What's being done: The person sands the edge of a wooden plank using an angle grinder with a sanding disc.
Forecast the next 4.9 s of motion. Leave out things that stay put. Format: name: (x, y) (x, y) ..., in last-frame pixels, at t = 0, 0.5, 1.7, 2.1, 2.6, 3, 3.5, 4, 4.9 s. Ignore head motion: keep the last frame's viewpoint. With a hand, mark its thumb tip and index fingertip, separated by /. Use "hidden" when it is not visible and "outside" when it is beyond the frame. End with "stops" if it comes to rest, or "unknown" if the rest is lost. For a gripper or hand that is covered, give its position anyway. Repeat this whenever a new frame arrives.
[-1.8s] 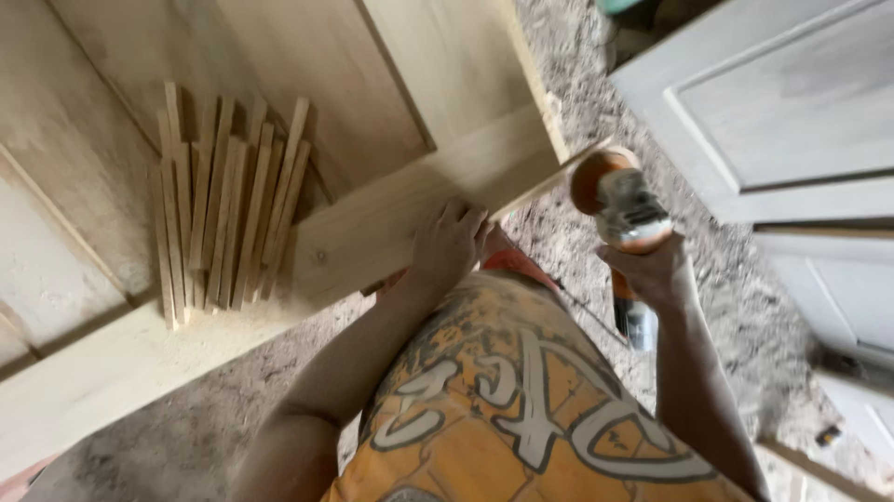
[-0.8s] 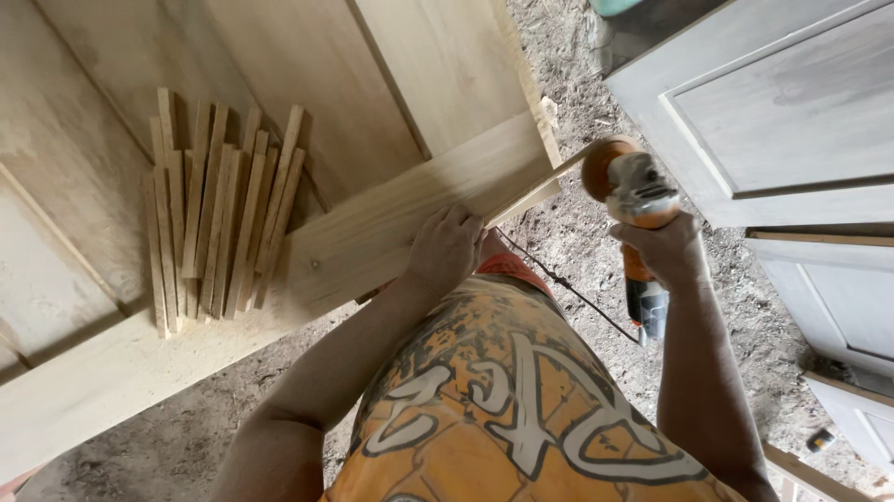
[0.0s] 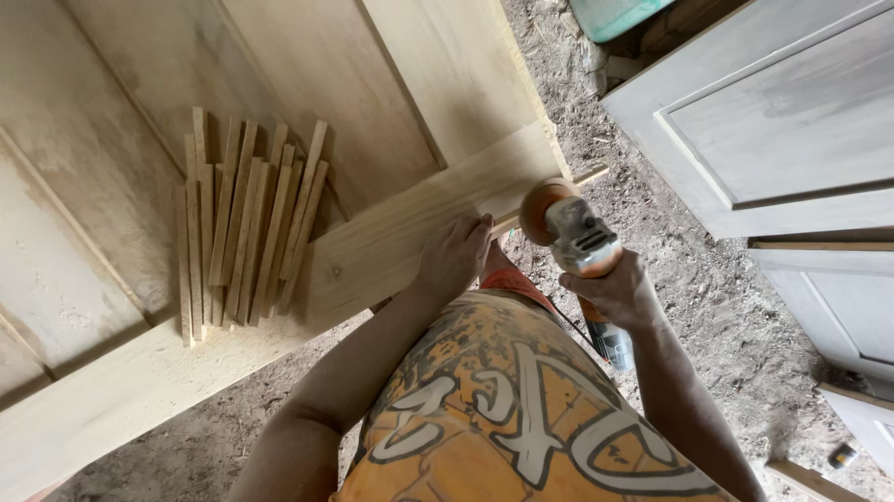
orange angle grinder: (588, 254) (573, 244) (597, 234) (557, 237) (631, 213) (622, 222) (594, 224) (646, 211) (620, 210)
thin wooden strip: (514, 219) (501, 220) (510, 206) (484, 219) (510, 204) (510, 200) (507, 200) stops
left hand: (492, 234)/(489, 216) (488, 235)/(489, 212) (476, 235)/(470, 218) (476, 232)/(467, 222) (469, 238)/(464, 225) stops
right hand: (565, 278)/(573, 264) (555, 272)/(570, 258) (573, 257)/(582, 237) (534, 267)/(549, 251) (609, 234)/(619, 225) (595, 240)/(606, 225) (572, 250)/(584, 235) (619, 231)/(629, 224) (595, 237)/(610, 226)

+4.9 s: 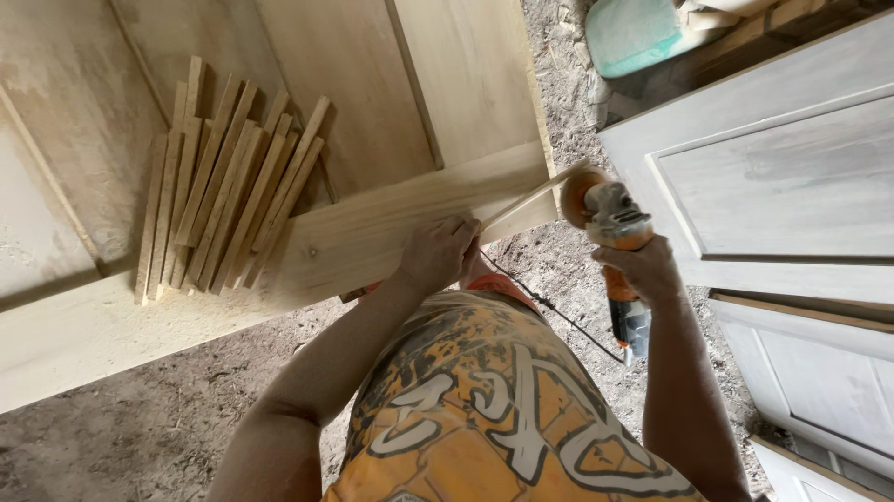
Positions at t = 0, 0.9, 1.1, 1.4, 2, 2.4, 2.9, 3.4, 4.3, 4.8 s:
orange angle grinder: (622, 236) (626, 309) (615, 321) (609, 305) (533, 243) (528, 238) (577, 228) (585, 249) (552, 225) (625, 205)
thin wooden strip: (520, 206) (536, 217) (536, 217) (526, 213) (469, 206) (467, 204) (494, 200) (498, 207) (479, 198) (492, 191)
left hand: (476, 241)/(474, 227) (495, 231)/(494, 220) (498, 231)/(497, 217) (481, 228)/(481, 204) (453, 214)/(451, 209) (456, 220)/(458, 211) (456, 225)/(456, 218) (453, 223)/(445, 218) stops
right hand: (596, 258)/(609, 250) (604, 323)/(614, 293) (589, 330)/(595, 312) (581, 319)/(592, 300) (515, 262)/(531, 245) (508, 261)/(520, 248) (552, 246)/(567, 236) (565, 262)/(564, 262) (531, 246)/(539, 232) (597, 219)/(608, 208)

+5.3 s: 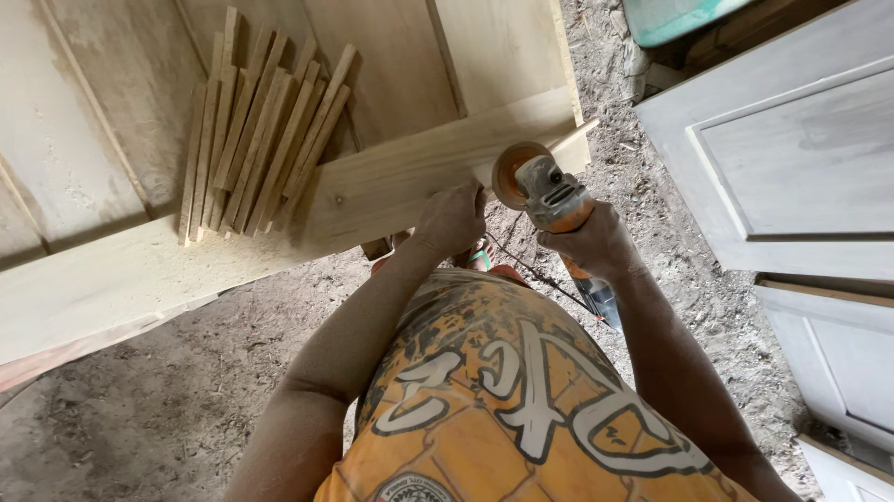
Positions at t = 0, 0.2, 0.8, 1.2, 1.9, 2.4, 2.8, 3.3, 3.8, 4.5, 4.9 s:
orange angle grinder: (562, 211) (569, 205) (660, 169) (563, 212) (683, 155) (565, 210) (592, 187) (688, 195) (671, 253) (643, 237) (624, 196)
thin wooden strip: (492, 188) (496, 187) (533, 166) (492, 194) (535, 156) (492, 185) (513, 167) (510, 168) (525, 252) (517, 158) (527, 167)
left hand: (484, 197)/(476, 200) (484, 197)/(477, 202) (486, 200)/(479, 204) (486, 202)/(478, 199) (483, 207)/(479, 201) (485, 204)/(476, 202) (485, 205)/(479, 204) (478, 178)/(472, 164) (532, 246)/(525, 253) (512, 165)/(518, 150) (510, 183)/(516, 167)
right hand: (542, 242)/(553, 222) (546, 237)/(558, 216) (628, 192)/(641, 182) (542, 248)/(551, 227) (650, 181)/(663, 172) (545, 248)/(557, 229) (572, 221)/(585, 207) (663, 208)/(669, 179) (652, 259)/(655, 242) (619, 257)/(629, 231) (596, 217)/(608, 210)

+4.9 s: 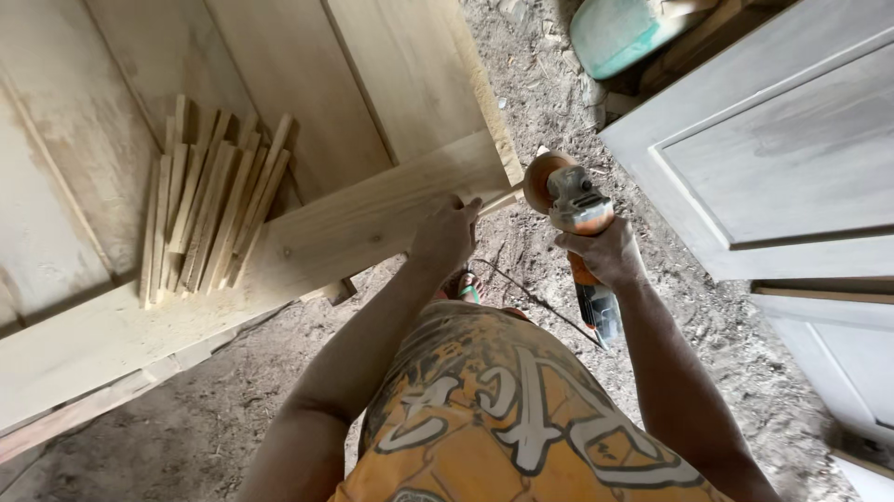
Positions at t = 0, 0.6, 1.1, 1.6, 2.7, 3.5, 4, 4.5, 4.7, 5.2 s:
orange angle grinder: (584, 219) (589, 220) (579, 217) (567, 223) (603, 219) (569, 232) (593, 215) (568, 225) (595, 217) (555, 241)
thin wooden strip: (487, 205) (492, 215) (490, 212) (488, 218) (490, 222) (487, 219) (485, 214) (485, 218) (487, 217) (481, 224)
left hand: (473, 221)/(478, 206) (465, 238)/(476, 209) (466, 237)/(475, 210) (464, 239)/(475, 209) (466, 246)/(467, 234) (476, 229)/(470, 225) stops
right hand: (561, 243)/(573, 234) (566, 242)/(576, 229) (556, 240)/(566, 228) (546, 248)/(554, 229) (577, 241)/(589, 230) (547, 258)/(560, 244) (570, 238)/(584, 224) (547, 251)/(554, 236) (571, 242)/(583, 231) (533, 266)/(541, 251)

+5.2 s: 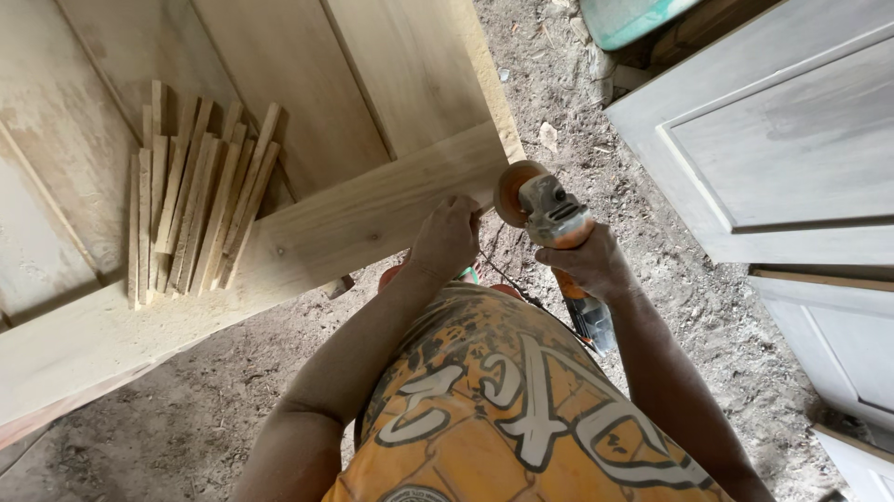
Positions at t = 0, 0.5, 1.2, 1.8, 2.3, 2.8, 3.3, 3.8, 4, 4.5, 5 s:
orange angle grinder: (562, 230) (594, 207) (557, 220) (644, 191) (608, 224) (524, 220) (569, 203) (662, 206) (631, 223) (572, 216) (626, 197)
thin wooden strip: (485, 211) (498, 208) (483, 207) (491, 194) (485, 190) (453, 206) (473, 198) (489, 202) (484, 200) (478, 202) (478, 195)
left hand: (476, 219)/(473, 214) (484, 224)/(477, 224) (475, 217)/(466, 215) (462, 222)/(466, 205) (444, 214)/(441, 200) (442, 215)/(441, 211) (444, 217)/(444, 217) (436, 223)/(433, 218) (434, 225)/(437, 208) (441, 223)/(439, 215) (440, 225)/(437, 220)
right hand: (538, 256)/(546, 240) (571, 236)/(584, 221) (536, 251)/(547, 232) (616, 210)/(629, 203) (579, 248)/(594, 232) (505, 257)/(515, 231) (550, 236)/(562, 221) (634, 221)/(644, 203) (603, 246)/(618, 230) (549, 246)/(562, 227) (596, 221)/(612, 212)

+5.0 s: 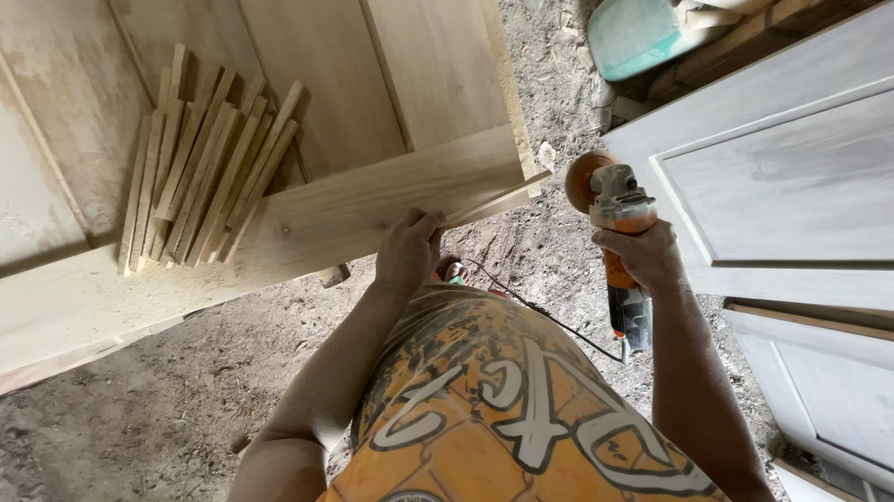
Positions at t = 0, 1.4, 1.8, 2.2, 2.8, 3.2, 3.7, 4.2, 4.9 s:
orange angle grinder: (623, 218) (617, 210) (576, 216) (617, 216) (623, 234) (578, 222) (603, 197) (575, 209) (544, 225)
thin wooden strip: (483, 204) (485, 205) (478, 205) (480, 203) (479, 196) (481, 196) (484, 196) (475, 202) (465, 209)
right hand: (593, 238)/(608, 231) (590, 233)/(604, 228) (551, 247)/(565, 231) (588, 233)/(600, 223) (593, 252)/(606, 242) (553, 248)/(566, 237) (577, 225)/(593, 215) (551, 237)/(564, 225) (521, 258)/(530, 240)

